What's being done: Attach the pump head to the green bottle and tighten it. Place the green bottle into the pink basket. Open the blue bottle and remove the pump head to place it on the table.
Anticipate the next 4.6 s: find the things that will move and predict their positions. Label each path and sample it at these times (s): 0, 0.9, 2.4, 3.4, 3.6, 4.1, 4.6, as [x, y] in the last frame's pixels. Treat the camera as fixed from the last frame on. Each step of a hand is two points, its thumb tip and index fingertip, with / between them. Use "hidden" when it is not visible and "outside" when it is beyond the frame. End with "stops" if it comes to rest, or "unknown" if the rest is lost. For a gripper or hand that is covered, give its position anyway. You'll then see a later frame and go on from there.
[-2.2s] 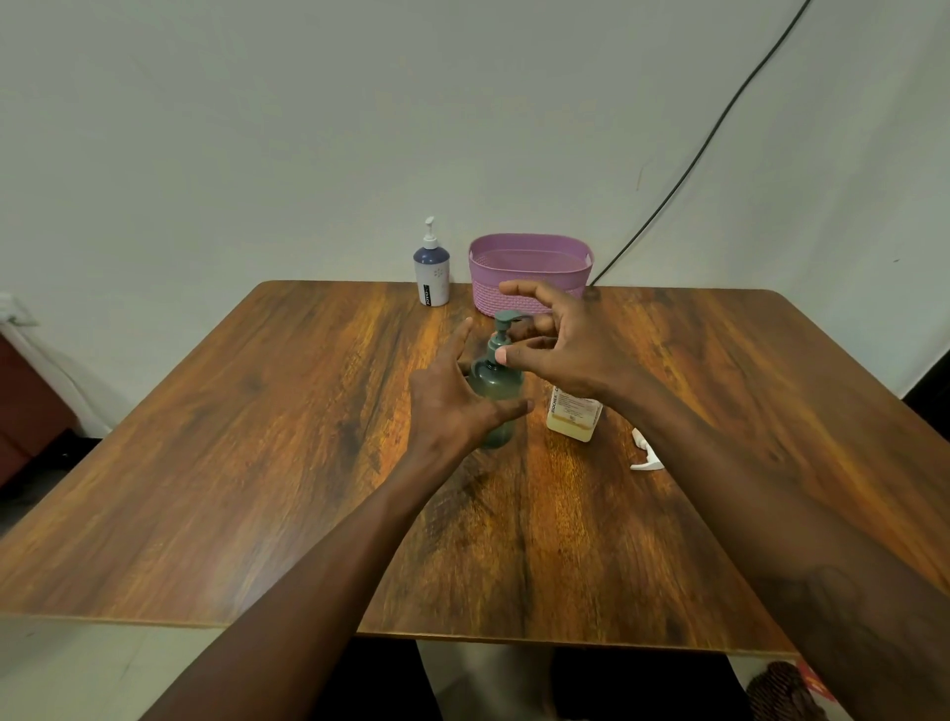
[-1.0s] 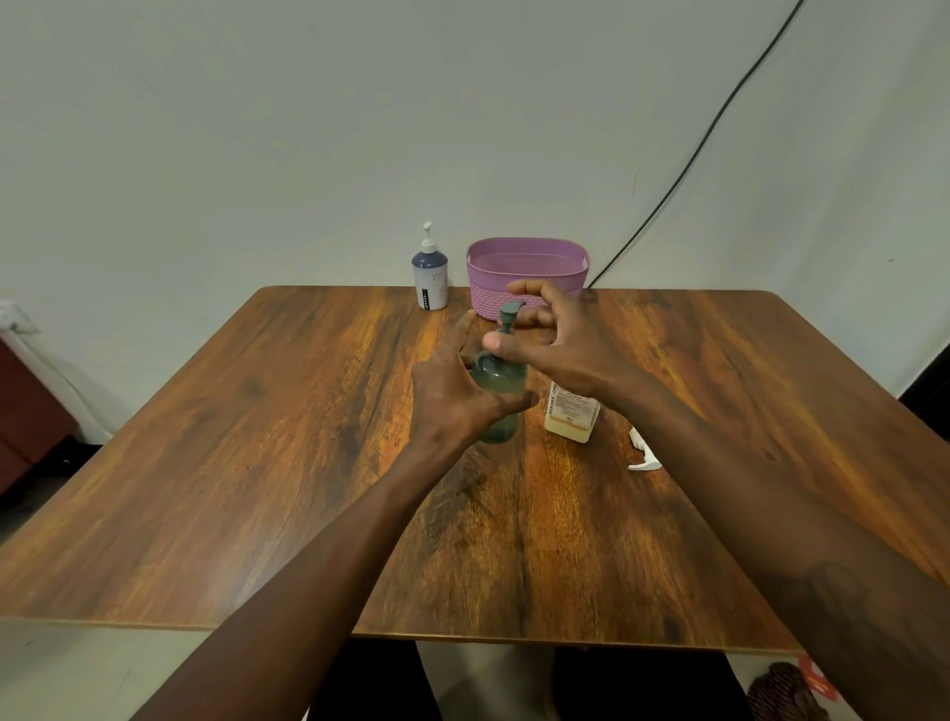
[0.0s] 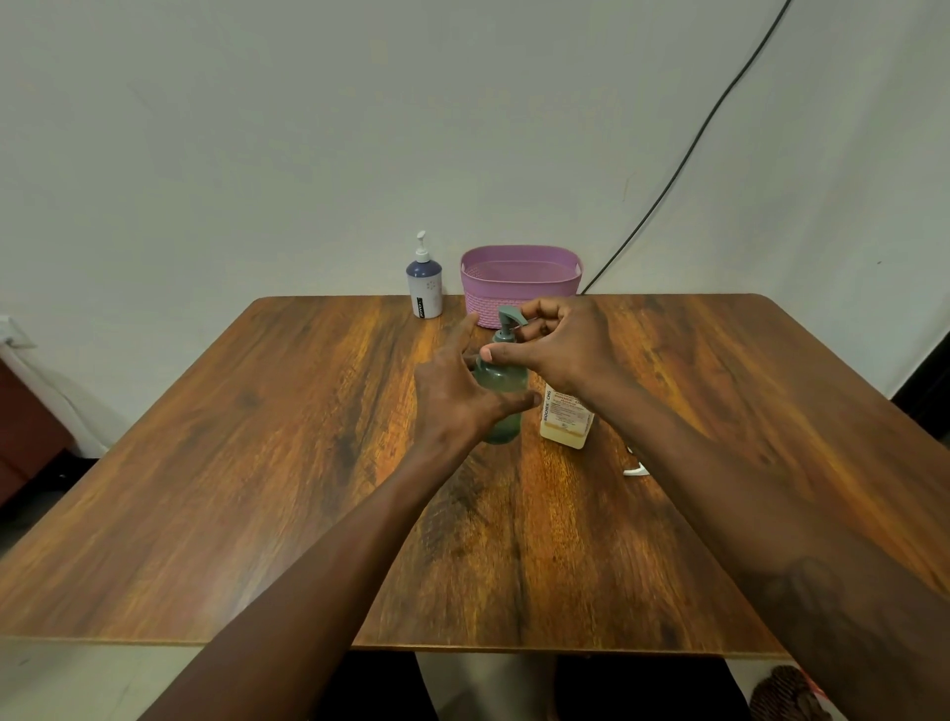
green bottle: [502, 387] [508, 314] [559, 282] hidden hidden hidden hidden
green pump head: [508, 323] [519, 252] [560, 245] stops
blue bottle with white label: [425, 288] [425, 288] [425, 288] [436, 278] [451, 255] [478, 304] [488, 375]
white pump head with short tube: [422, 247] [422, 247] [422, 247] [430, 242] [452, 219] [490, 230] [492, 295]
left hand: [542, 395]/[472, 310] [547, 310]/[491, 241] [562, 272]/[545, 259] [456, 269]/[421, 251] [476, 254]/[439, 230] [510, 297]/[477, 253] [518, 375]/[482, 307]
right hand: [485, 349]/[512, 324] [508, 256]/[511, 226] [549, 259]/[558, 237] [487, 260]/[490, 232] [479, 248]/[487, 222] [458, 250]/[492, 255] [488, 328]/[489, 307]

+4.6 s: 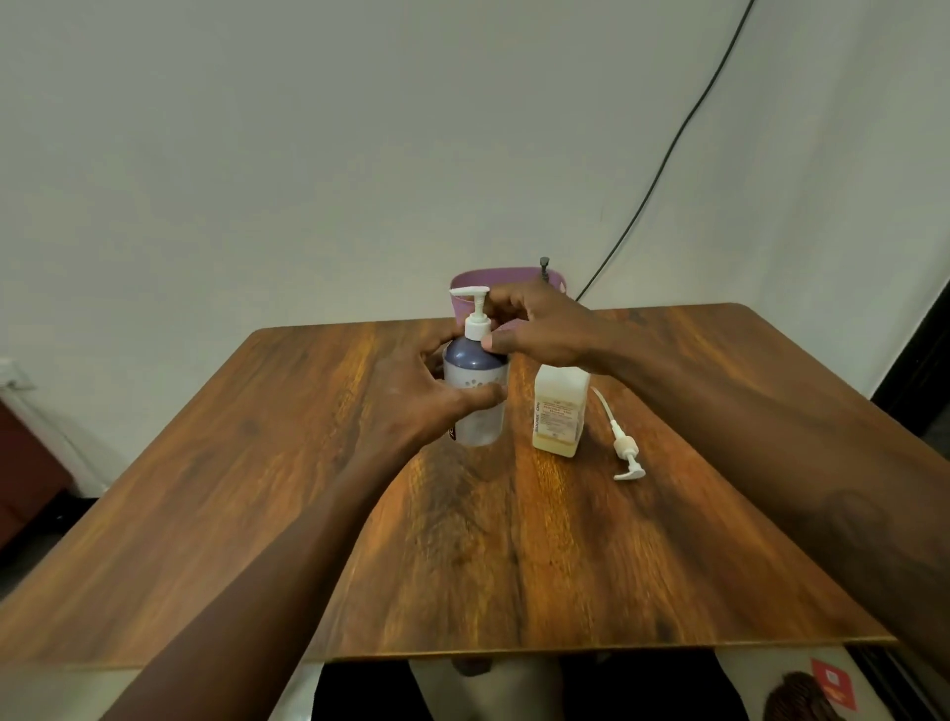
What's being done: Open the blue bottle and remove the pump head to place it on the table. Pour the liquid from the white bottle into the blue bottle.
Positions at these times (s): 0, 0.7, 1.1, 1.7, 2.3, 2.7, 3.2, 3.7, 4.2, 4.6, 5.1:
blue bottle with white label: [477, 389] [472, 425] [441, 441] [432, 429] [460, 414] [500, 395] [515, 394] stops
white pump head with short tube: [477, 315] [486, 360] [489, 351] [507, 437] [514, 476] stops
white rectangular bottle: [560, 409] [560, 409] [560, 409] [560, 409] [555, 404] [560, 402] [562, 344] [564, 324] [562, 321] [582, 310] [582, 308]
left hand: [504, 388]/[469, 327] [496, 434]/[469, 368] [459, 454]/[438, 396] [461, 431]/[415, 387] [488, 419]/[443, 372] [529, 400]/[487, 354] [543, 401]/[506, 352] [542, 387]/[503, 338] [540, 385]/[499, 332] [542, 387]/[505, 334] [540, 389]/[506, 339]
right hand: [474, 346]/[475, 326] [467, 380]/[488, 370] [490, 373]/[476, 347] [496, 448]/[503, 427] [532, 386]/[547, 371] [541, 399]/[570, 355] [538, 353]/[563, 318] [558, 346]/[564, 286] [567, 342]/[557, 282] stops

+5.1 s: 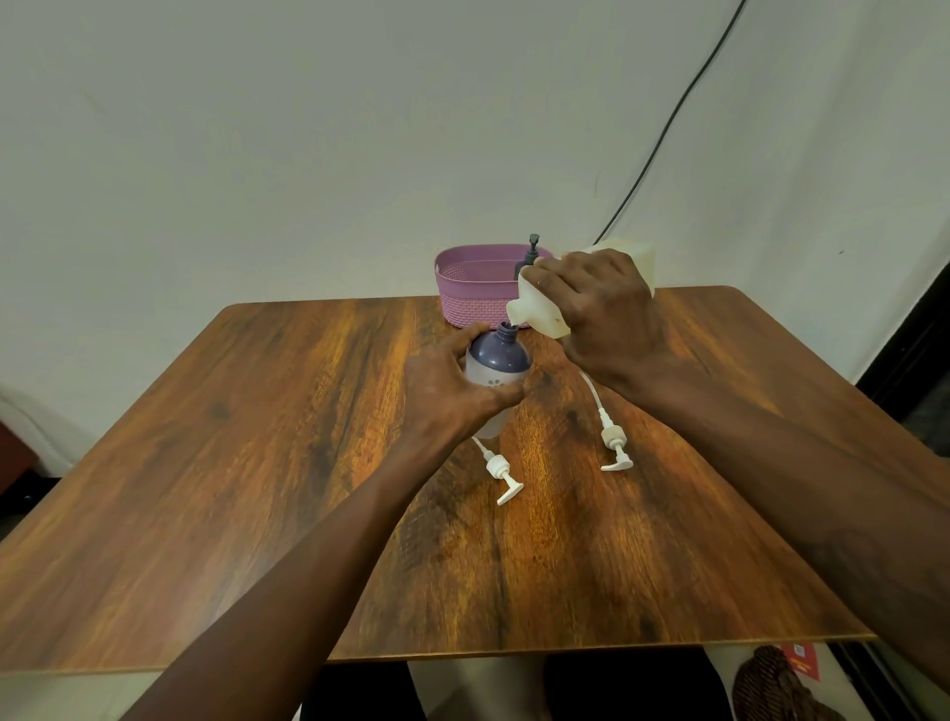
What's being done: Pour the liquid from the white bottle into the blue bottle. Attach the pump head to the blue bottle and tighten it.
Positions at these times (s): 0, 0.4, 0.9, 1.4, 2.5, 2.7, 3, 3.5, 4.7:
blue bottle with white label: [496, 378] [491, 382] [488, 385] [487, 388] [486, 390] [487, 391] [487, 393] [487, 393] [458, 411]
white rectangular bottle: [573, 290] [570, 288] [569, 287] [567, 285] [566, 284] [568, 284] [568, 282] [566, 278] [537, 394]
left hand: [527, 379]/[492, 323] [521, 385]/[485, 329] [518, 390]/[487, 335] [517, 392]/[486, 337] [516, 393]/[481, 338] [517, 395]/[482, 338] [515, 394]/[481, 339] [516, 396]/[484, 342] [484, 418]/[442, 364]
right hand: [565, 326]/[545, 265] [563, 326]/[544, 265] [564, 323]/[542, 265] [566, 322]/[540, 265] [565, 320]/[534, 272] [560, 319]/[532, 273] [556, 311]/[523, 278] [548, 313]/[515, 285] [526, 402]/[546, 343]

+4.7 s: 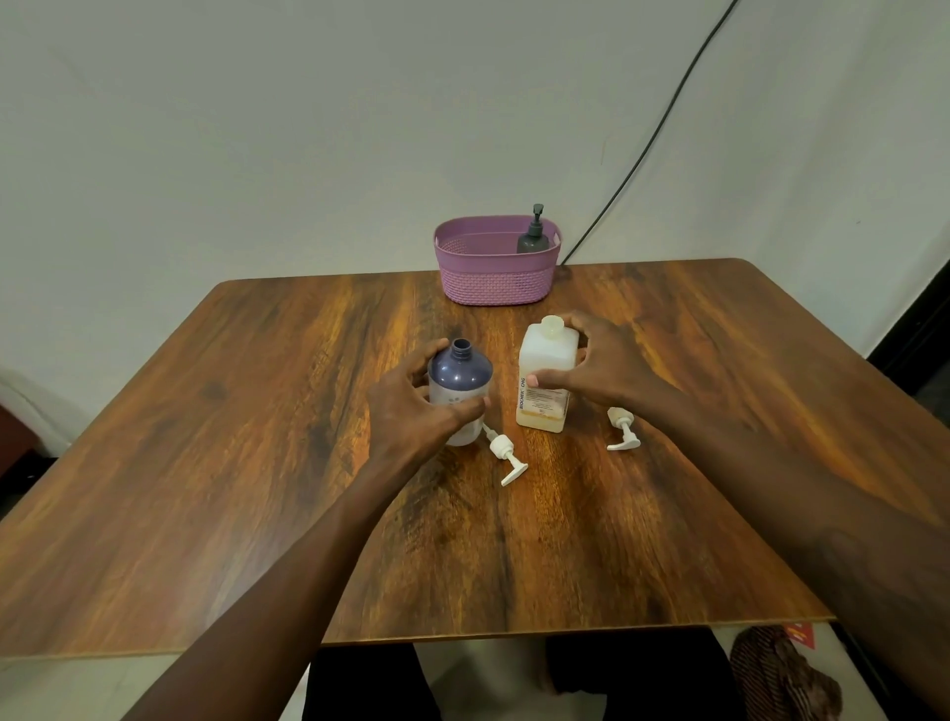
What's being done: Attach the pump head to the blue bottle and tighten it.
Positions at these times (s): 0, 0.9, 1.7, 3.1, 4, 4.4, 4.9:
blue bottle with white label: [460, 391] [406, 405] [422, 401] [456, 350] [461, 342] [450, 304] [459, 200]
white pump head with short tube: [503, 449] [493, 458] [473, 261] [464, 272] [468, 268] [458, 238] [463, 147]
left hand: [488, 398]/[443, 341] [433, 412]/[389, 354] [451, 409]/[410, 353] [496, 352]/[433, 260] [501, 339]/[459, 287] [488, 301]/[452, 258] [490, 197]/[454, 164]
right hand: [531, 381]/[552, 319] [496, 454]/[475, 458] [470, 280]/[475, 247] [447, 294]/[459, 237] [443, 286]/[474, 248] [440, 255]/[474, 241] [453, 172]/[465, 148]

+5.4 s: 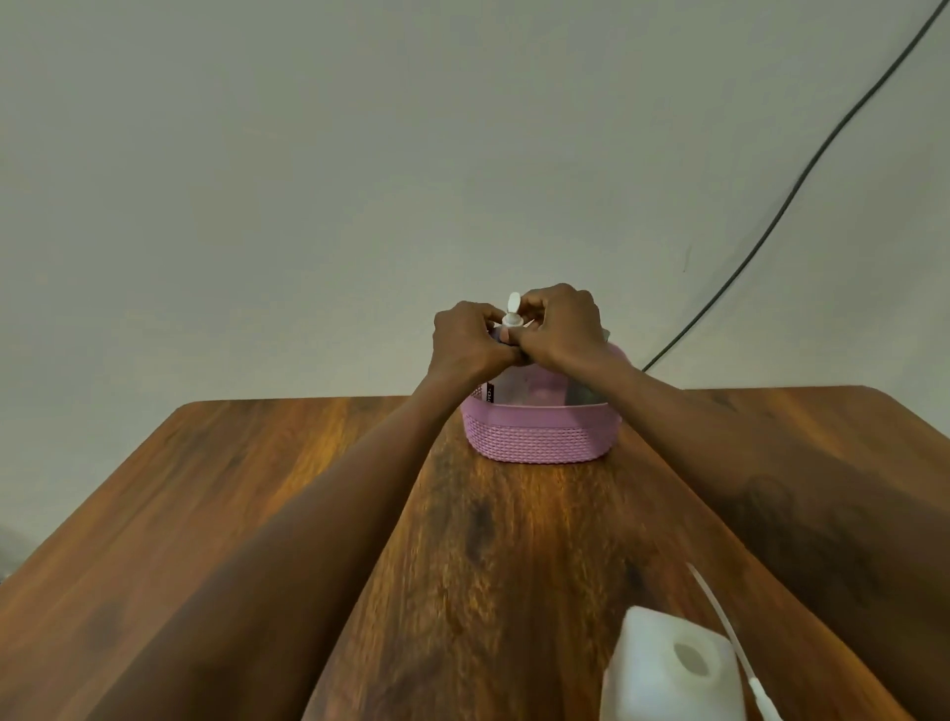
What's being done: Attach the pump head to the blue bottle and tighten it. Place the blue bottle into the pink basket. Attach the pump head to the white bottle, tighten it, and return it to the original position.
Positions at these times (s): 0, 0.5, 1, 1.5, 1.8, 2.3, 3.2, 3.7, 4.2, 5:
white pump head with short tube: [512, 314] [500, 342] [505, 349] stops
white rectangular bottle: [671, 672] [671, 672] [671, 672] [635, 651] [636, 661] [576, 622] [558, 621] [621, 634] [680, 657] [680, 662]
white pump head with long tube: [762, 699] [762, 699] [762, 699] [762, 699] [748, 711] [712, 538] [775, 403] [689, 456] [712, 455] [696, 412]
left hand: [529, 356]/[509, 329] [522, 376]/[497, 368] [564, 428]/[526, 396] outside/[681, 617] outside/[646, 622] outside/[583, 584] outside/[555, 582] outside/[643, 601] outside/[770, 625] outside/[760, 608]
right hand: [501, 332]/[511, 315] [513, 359]/[517, 338] [591, 423]/[596, 382] [822, 698]/[785, 711] outside [852, 692]/[796, 623] outside [842, 644]/[788, 541] [825, 707]/[849, 594] [823, 693]/[847, 547]

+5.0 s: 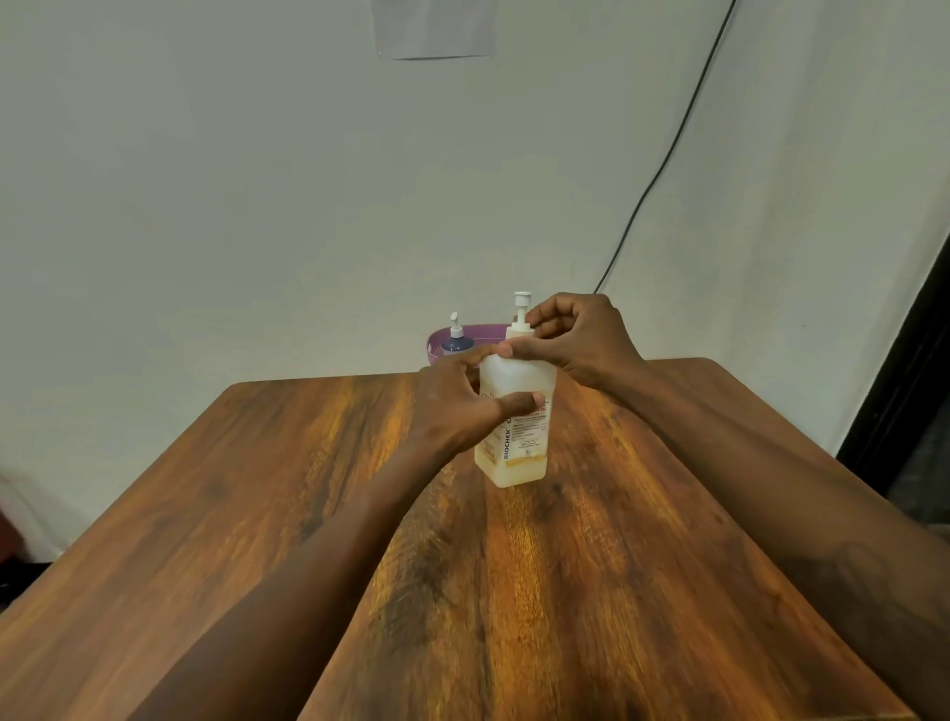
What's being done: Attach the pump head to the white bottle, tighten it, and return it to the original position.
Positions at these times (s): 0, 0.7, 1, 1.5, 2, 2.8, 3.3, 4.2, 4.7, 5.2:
white rectangular bottle: [515, 418] [512, 407] [511, 411] [510, 393] [508, 395] [512, 398] [519, 396] [597, 345] [591, 350] [590, 348]
white pump head with long tube: [521, 320] [514, 307] [526, 316] [516, 298] [512, 302] [514, 306] [517, 302] [606, 288] [598, 305] [594, 303]
left hand: [538, 389]/[508, 348] [524, 376]/[498, 334] [537, 384]/[507, 343] [532, 368]/[502, 323] [527, 373]/[496, 322] [534, 380]/[510, 331] [533, 376]/[508, 331] [600, 324]/[591, 299] [596, 332]/[585, 316] [594, 320]/[581, 304]
right hand: [504, 344]/[529, 328] [504, 333]/[518, 315] [494, 334]/[541, 330] [512, 323]/[512, 300] [504, 320]/[498, 302] [498, 338]/[521, 322] [513, 320]/[511, 310] [594, 297]/[609, 282] [588, 309]/[601, 297] [585, 306]/[601, 292]

